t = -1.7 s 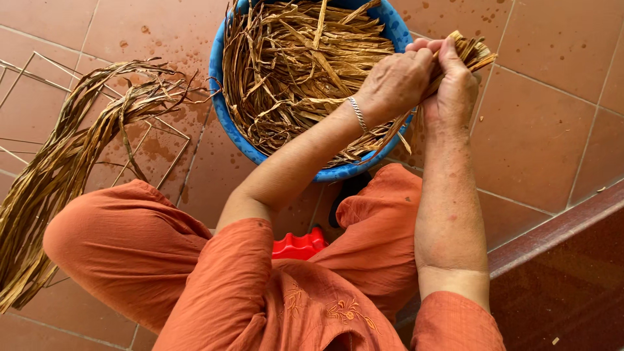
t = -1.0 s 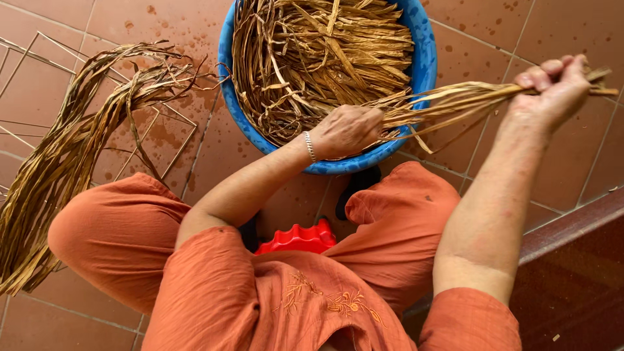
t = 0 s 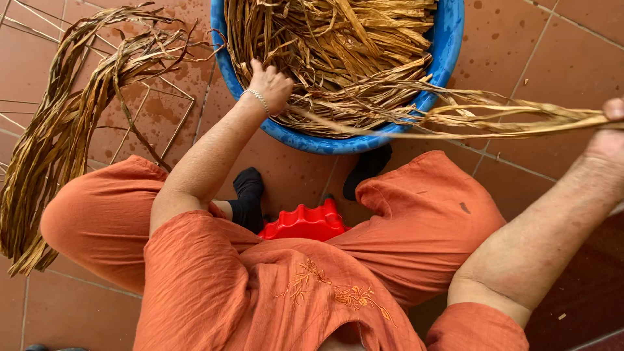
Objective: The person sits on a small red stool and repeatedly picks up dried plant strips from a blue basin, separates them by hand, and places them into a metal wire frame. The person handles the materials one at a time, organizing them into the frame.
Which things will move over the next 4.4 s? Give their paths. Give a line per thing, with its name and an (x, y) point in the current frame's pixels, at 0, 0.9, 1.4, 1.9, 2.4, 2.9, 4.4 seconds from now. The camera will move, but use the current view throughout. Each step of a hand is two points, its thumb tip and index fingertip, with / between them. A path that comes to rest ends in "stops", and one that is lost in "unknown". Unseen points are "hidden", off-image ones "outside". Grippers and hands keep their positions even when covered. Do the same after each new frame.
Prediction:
bundle of dried plant strips: (489, 101) (494, 111) (476, 81) (485, 53) (494, 89) (484, 56) (385, 27)
left hand: (283, 99)/(282, 90) (377, 49)/(378, 45) (436, 56)/(439, 48) (472, 43)/(463, 54) (339, 91)/(333, 96) (366, 130)/(373, 26) (319, 52)/(323, 42)

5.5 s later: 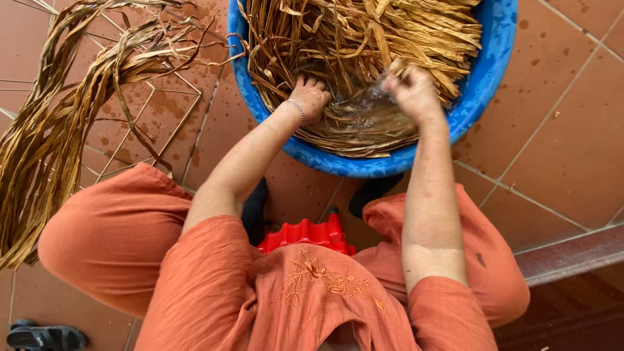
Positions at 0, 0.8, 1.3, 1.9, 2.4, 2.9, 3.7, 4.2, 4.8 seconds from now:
bundle of dried plant strips: (366, 109) (381, 57) (346, 23) (277, 84) outside (18, 162) (14, 188) stops
thin dried plant strip: (133, 125) (133, 125) (133, 125) (133, 125) (133, 125) (133, 125) (133, 125) (147, 130) (18, 205)
left hand: (319, 113)/(328, 98) outside unknown
right hand: (388, 72)/(385, 69) (431, 33)/outside (365, 67)/(367, 69) (423, 77)/(415, 64) (355, 31)/outside (462, 36)/(473, 15) (459, 57)/(469, 41) (465, 57)/(475, 42) (464, 62)/(474, 48)

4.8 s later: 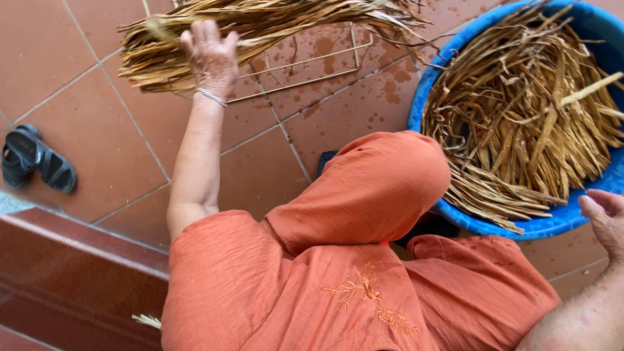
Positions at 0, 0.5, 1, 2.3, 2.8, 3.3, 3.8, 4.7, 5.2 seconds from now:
bundle of dried plant strips: hidden (534, 196) (529, 195) (601, 177) (608, 209) (601, 221) (605, 219) (612, 214) outside
left hand: (229, 47)/(234, 42) (370, 33)/(370, 36) (492, 188)/(497, 185) (588, 175)/(592, 171) (582, 207)/(574, 206) (500, 148)/(493, 152) (466, 178)/(472, 167) (598, 195)/(601, 195) (606, 212)/(595, 210)
right hand: (573, 189)/(582, 185) (561, 211)/(572, 206) (579, 214)/(590, 207) outside outside outside unknown

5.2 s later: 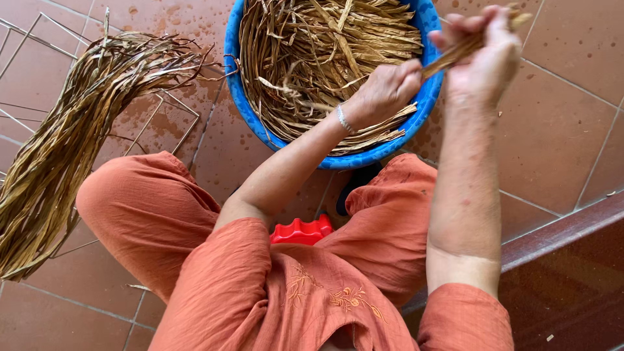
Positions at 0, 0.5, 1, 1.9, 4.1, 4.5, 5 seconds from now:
bundle of dried plant strips: (434, 66) (443, 89) (449, 102) (434, 119) hidden (465, 113) (434, 101)
left hand: (415, 77)/(412, 80) (350, 110)/(347, 106) (299, 112)/(302, 106) (385, 74)/(389, 62) (355, 99)/(357, 98) (355, 99)/(357, 96) (371, 60)/(381, 59)
right hand: (504, 15)/(483, 19) outside/(607, 40) (614, 63)/(580, 73) (465, 34)/(463, 41) unknown

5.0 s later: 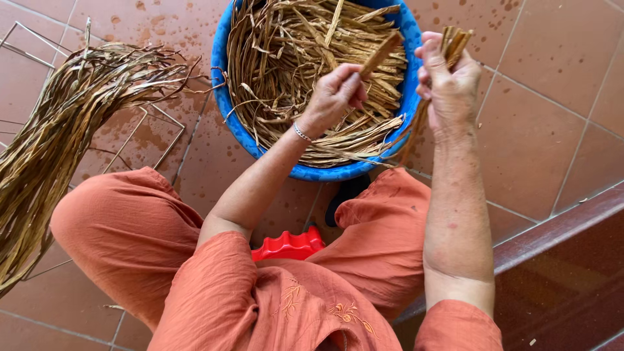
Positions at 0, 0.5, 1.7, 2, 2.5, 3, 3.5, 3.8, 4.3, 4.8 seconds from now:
bundle of dried plant strips: (419, 117) (420, 89) (457, 123) (447, 129) (442, 130) (407, 112) (412, 117) (408, 117) (400, 112) (415, 100)
left hand: (358, 76)/(367, 75) (429, 57)/(424, 58) (293, 127)/(292, 126) (287, 133)/(291, 129) (334, 77)/(340, 80) (361, 79)/(397, 47) (340, 129)/(381, 113) (339, 127)/(376, 107) (382, 68)/(383, 63) (410, 88)/(406, 92)
right hand: (433, 44)/(426, 42) (457, 33)/(435, 29) (601, 96)/(587, 113) (587, 99)/(572, 113) (517, 52)/(512, 60) (433, 45)/(410, 49) (441, 40)/(432, 37) (426, 42)/(417, 40) (392, 55)/(395, 55) (455, 35)/(442, 46)

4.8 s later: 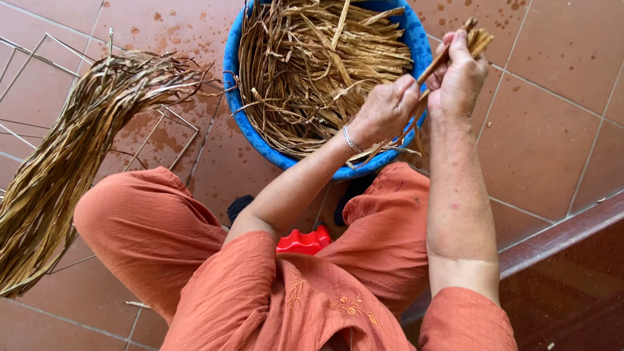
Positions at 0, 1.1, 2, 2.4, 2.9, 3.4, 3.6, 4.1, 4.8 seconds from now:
bundle of dried plant strips: (421, 98) (453, 128) (453, 127) (449, 135) (432, 120) (438, 97) (449, 108) (467, 111) (453, 117)
wide pale dried plant strip: hidden hidden hidden hidden (390, 83) (402, 60) (378, 66) (375, 59) (402, 60)
left hand: (415, 85)/(412, 89) (310, 133)/(306, 133) (334, 80)/(331, 78) (332, 94)/(324, 89) (400, 78)/(396, 75) (395, 72)/(393, 49) (304, 85)/(318, 41) (261, 90)/(269, 51) (337, 134)/(339, 125)
right hand: (459, 32)/(446, 43) (597, 89)/(578, 86) (477, 56)/(482, 59) (429, 74)/(428, 77) (436, 52)/(423, 51) (508, 46)/(488, 52) (532, 49)/(511, 56) (566, 52)/(547, 53) (556, 68)/(542, 58)

